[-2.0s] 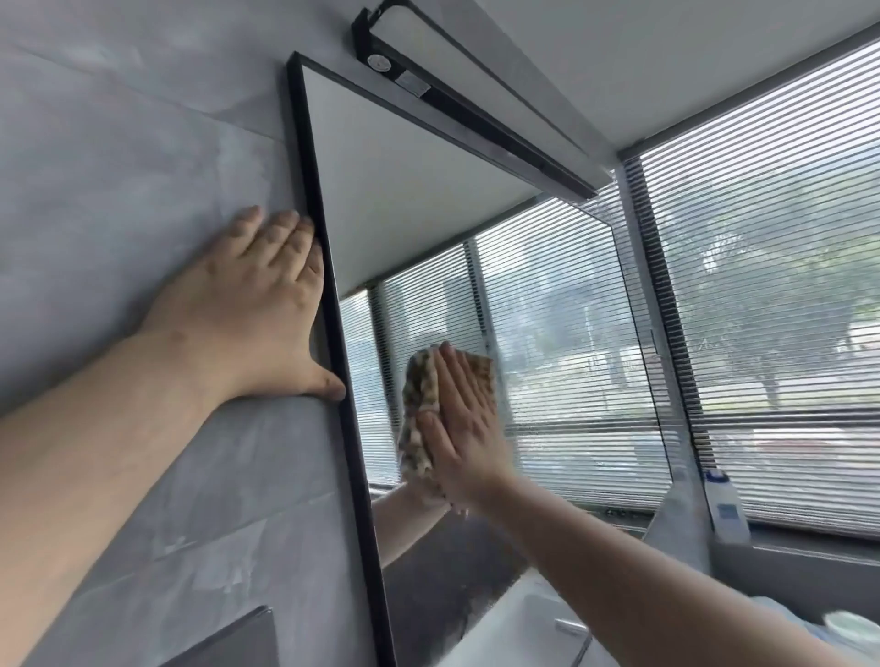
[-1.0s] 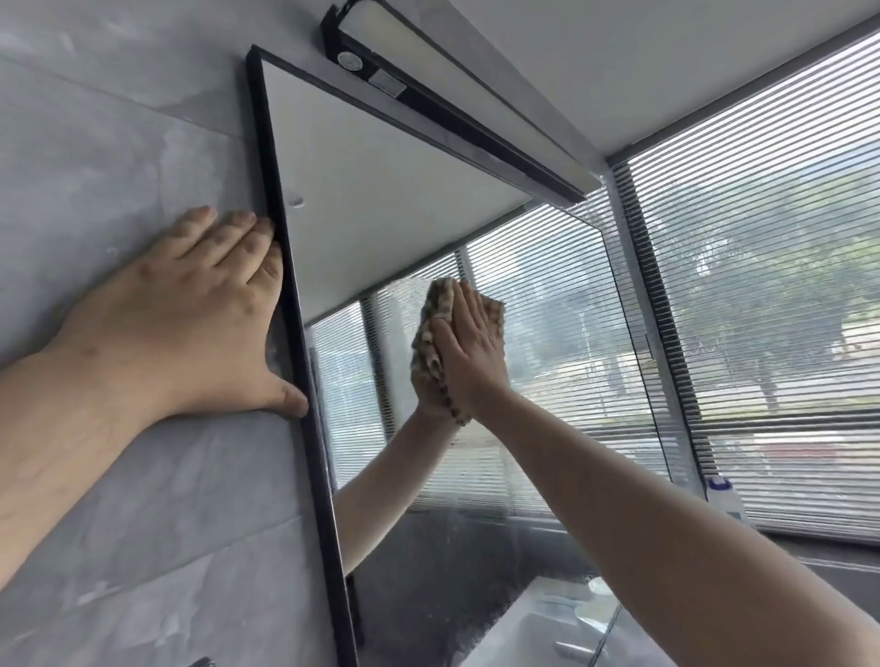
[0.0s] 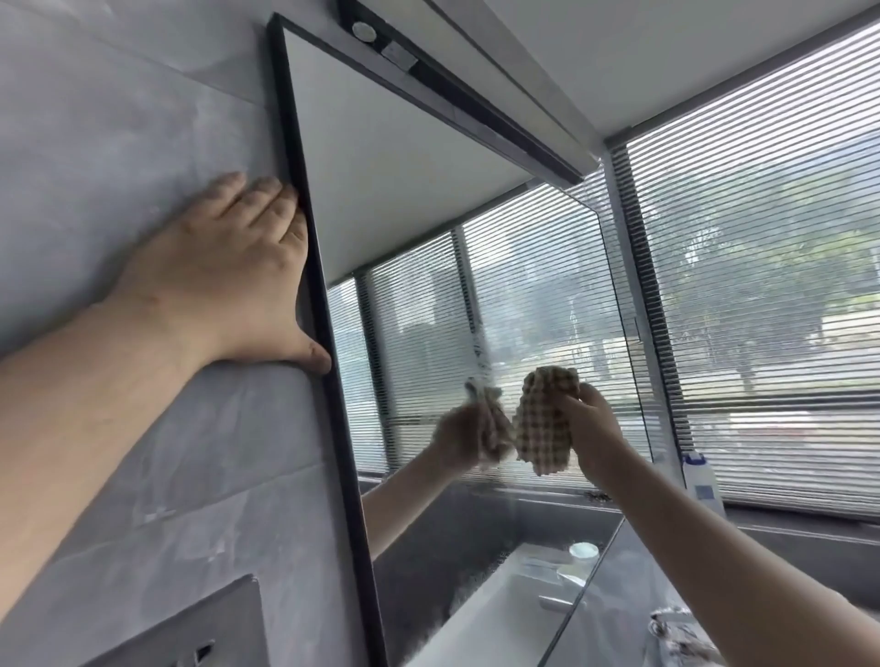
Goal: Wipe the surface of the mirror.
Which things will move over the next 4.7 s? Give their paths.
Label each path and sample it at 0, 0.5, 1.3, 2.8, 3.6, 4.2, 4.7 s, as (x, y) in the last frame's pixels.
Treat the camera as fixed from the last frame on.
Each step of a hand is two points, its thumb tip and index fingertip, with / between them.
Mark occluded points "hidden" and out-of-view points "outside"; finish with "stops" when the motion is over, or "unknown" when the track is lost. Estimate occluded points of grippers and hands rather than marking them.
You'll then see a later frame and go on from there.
checkered cleaning cloth: (546, 419) (517, 402) (513, 355) (392, 558) (430, 408) (442, 439) (364, 469)
left hand: (308, 347)/(258, 171) (345, 363)/(298, 197) (345, 365)/(299, 200) (345, 365)/(287, 217) (334, 363)/(266, 265) (329, 364)/(273, 270) (345, 347)/(297, 200)
right hand: (554, 397)/(544, 396) (533, 392)/(533, 379) (519, 333)/(513, 349) (400, 568)/(374, 541) (450, 397)/(446, 391) (458, 436)/(454, 420) (376, 462)/(369, 445)

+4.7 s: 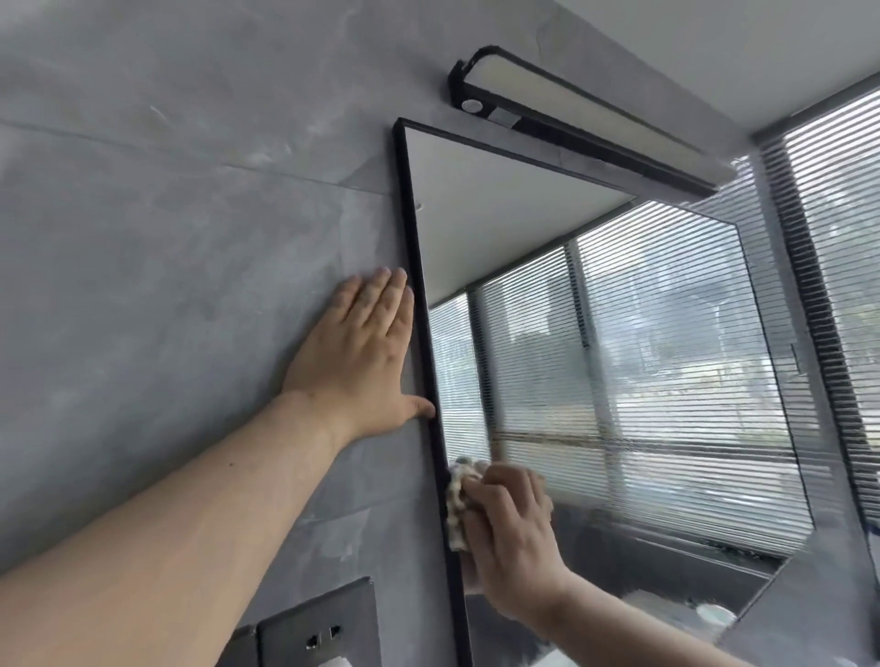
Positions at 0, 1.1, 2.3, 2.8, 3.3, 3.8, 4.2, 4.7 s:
checkered cleaning cloth: (459, 502) (445, 405) (433, 262) (446, 318) (437, 256) (446, 344) (522, 273) (422, 279)
left hand: (446, 395)/(411, 273) (446, 365)/(420, 248) (444, 362)/(419, 254) (435, 318)/(412, 210) stops
right hand: (469, 498)/(465, 480) (453, 390)/(452, 388) (433, 230)/(423, 226) (445, 291)/(436, 285) (431, 214)/(426, 216) (447, 317)/(433, 309) (529, 238)/(520, 228) (431, 277)/(422, 253)

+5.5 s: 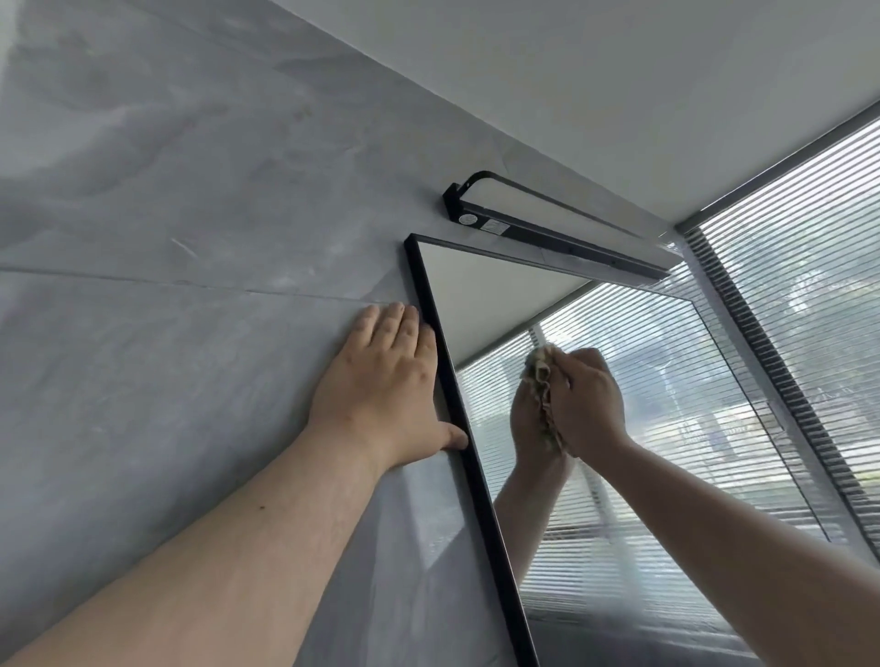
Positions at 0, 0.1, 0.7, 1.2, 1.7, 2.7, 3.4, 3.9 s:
checkered cleaning cloth: (547, 392) (535, 373) (491, 291) (451, 284) (500, 292) (545, 327) (603, 378) (462, 347)
left hand: (479, 423)/(430, 304) (480, 430)/(431, 312) (460, 379)/(418, 266) (457, 377)/(419, 257) (460, 375)/(419, 259) (458, 377)/(421, 264) (458, 381)/(414, 276) (459, 379)/(417, 265)
right hand: (554, 362)/(543, 350) (549, 347)/(538, 329) (498, 260)/(487, 253) (459, 253)/(445, 246) (508, 261)/(501, 256) (557, 311)/(544, 291) (609, 364)/(589, 358) (474, 337)/(459, 299)

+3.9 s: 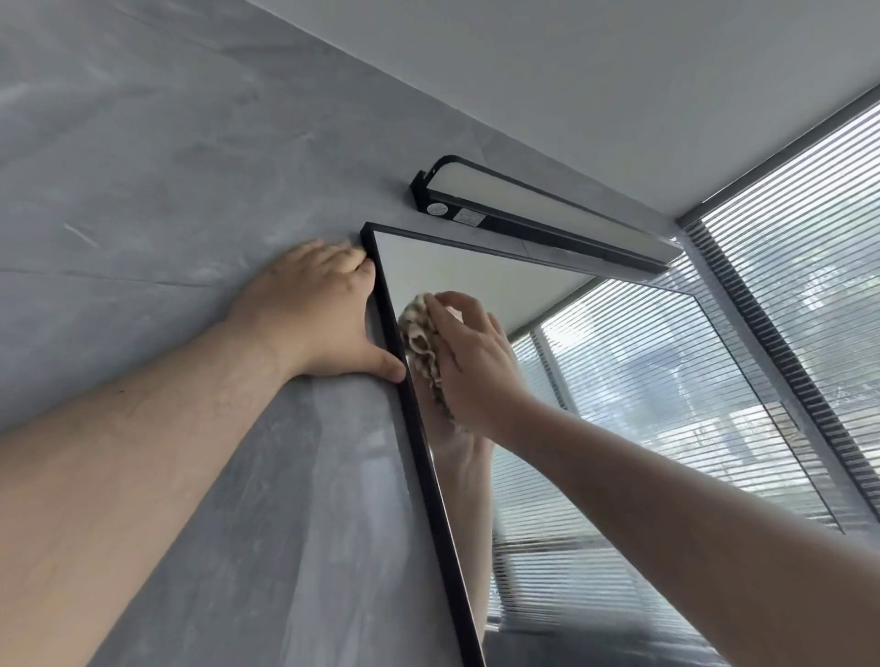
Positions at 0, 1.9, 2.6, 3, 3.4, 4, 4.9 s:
checkered cleaning cloth: (425, 344) (533, 292) (516, 332) (584, 328) (485, 341) (506, 308) (457, 450)
left hand: (414, 378)/(373, 255) (386, 375)/(317, 290) (428, 372)/(376, 270) (415, 374)/(384, 262) (416, 375)/(379, 270) (416, 373)/(380, 273) (414, 375)/(374, 285)
right hand: (437, 332)/(421, 291) (534, 288)/(520, 271) (519, 312)/(505, 294) (589, 318)/(577, 305) (490, 320)/(483, 309) (509, 281)/(508, 279) (456, 432)/(442, 408)

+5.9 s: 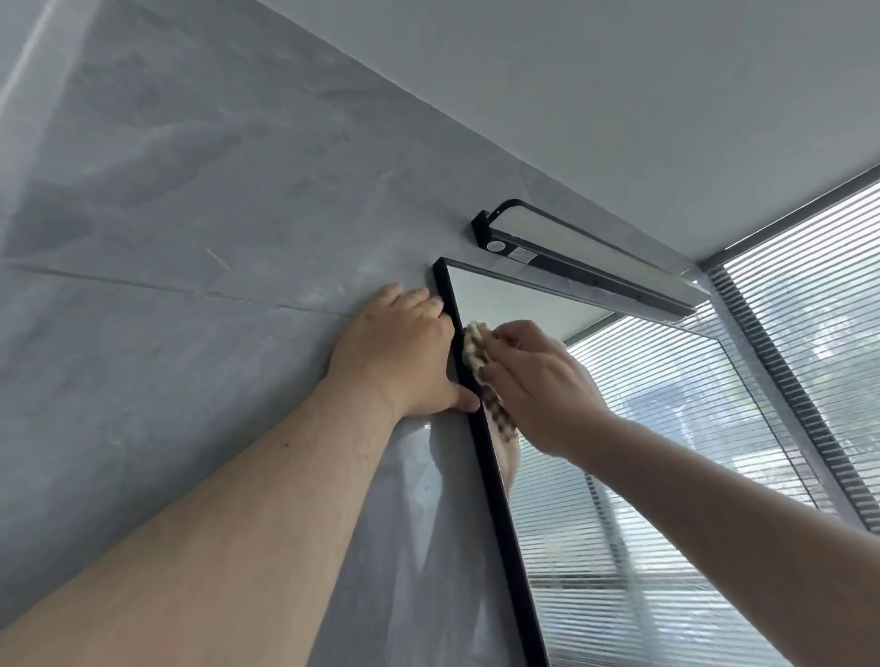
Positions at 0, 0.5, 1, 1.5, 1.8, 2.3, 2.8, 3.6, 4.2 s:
checkered cleaning cloth: (484, 371) (482, 333) (494, 388) (514, 461) (502, 399) (545, 592) (537, 555) outside outside
left hand: (489, 400)/(449, 316) (490, 403)/(454, 309) (493, 406)/(457, 315) (488, 417)/(454, 328) (491, 424)/(457, 332) (495, 446)/(456, 352) (528, 565)/(471, 414) outside/(494, 503) outside/(516, 570)
right hand: (486, 357)/(474, 332) (491, 314)/(476, 290) (483, 343)/(478, 338) (501, 413)/(492, 398) (499, 356)/(490, 343) (526, 538)/(518, 519) (532, 509)/(523, 474) (556, 630)/(546, 592) outside

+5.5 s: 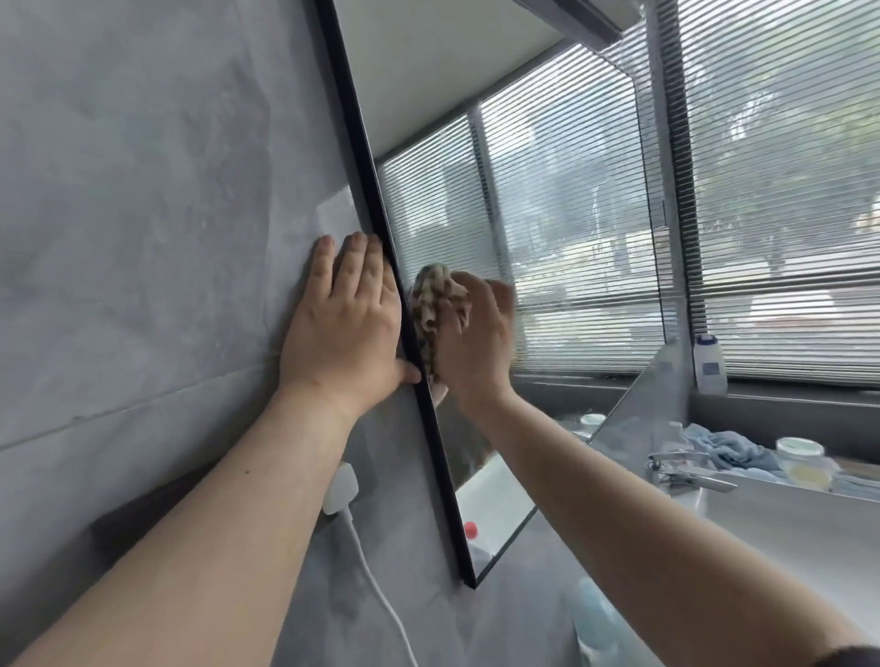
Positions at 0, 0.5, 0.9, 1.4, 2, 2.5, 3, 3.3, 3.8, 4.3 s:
checkered cleaning cloth: (436, 305) (485, 503) (448, 401) (488, 546) (450, 348) (510, 505) (471, 338) (501, 407) (521, 445) (503, 307)
left hand: (429, 362)/(381, 245) (431, 377)/(381, 257) stops
right hand: (451, 305)/(456, 278) (491, 500)/(495, 504) (452, 390)/(453, 368) (500, 535)/(502, 541) (469, 328)/(467, 321) (532, 486)/(534, 490) (498, 312)/(496, 312) (526, 388)/(522, 394) (543, 432)/(541, 432) (500, 298)/(502, 297)

